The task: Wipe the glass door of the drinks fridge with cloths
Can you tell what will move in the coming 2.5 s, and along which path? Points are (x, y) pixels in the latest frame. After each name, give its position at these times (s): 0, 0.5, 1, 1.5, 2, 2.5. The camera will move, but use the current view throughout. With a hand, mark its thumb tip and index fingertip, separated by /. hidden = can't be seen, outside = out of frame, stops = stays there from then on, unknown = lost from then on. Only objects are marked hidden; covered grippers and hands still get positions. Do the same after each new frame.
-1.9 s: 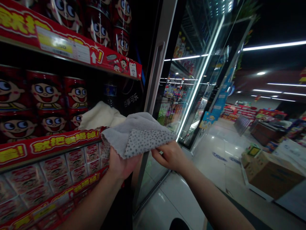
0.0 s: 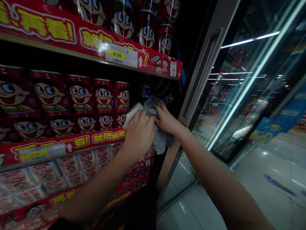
gray dotted cloth: (158, 128) (156, 126) (154, 137) (161, 125) stops
cream spotted cloth: (135, 114) (136, 114) (117, 125) (161, 152) (210, 172) (199, 128)
left hand: (150, 125)/(154, 118) (153, 118)/(150, 118) (80, 109)/(79, 114) (155, 125)/(149, 128) (228, 168)/(214, 167) (196, 124)/(190, 114)
right hand: (153, 116)/(150, 108) (159, 109)/(155, 102) (150, 117)/(148, 116) (169, 186)/(167, 190) (196, 163)/(189, 145) (191, 121)/(189, 112)

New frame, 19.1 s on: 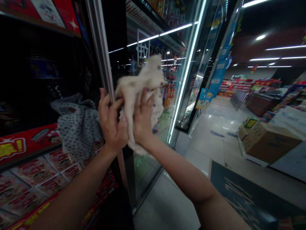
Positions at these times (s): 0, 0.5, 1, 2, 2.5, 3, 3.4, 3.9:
cream spotted cloth: (142, 99) (139, 122) (137, 139) (137, 148) (140, 132) (132, 109) (134, 111) (142, 111)
left hand: (126, 118)/(127, 100) (128, 117)/(127, 102) (128, 117)/(125, 103) (127, 122)/(133, 108) (122, 117)/(124, 114) (120, 97)/(106, 84) (117, 89)/(109, 96) (130, 90)/(115, 99)

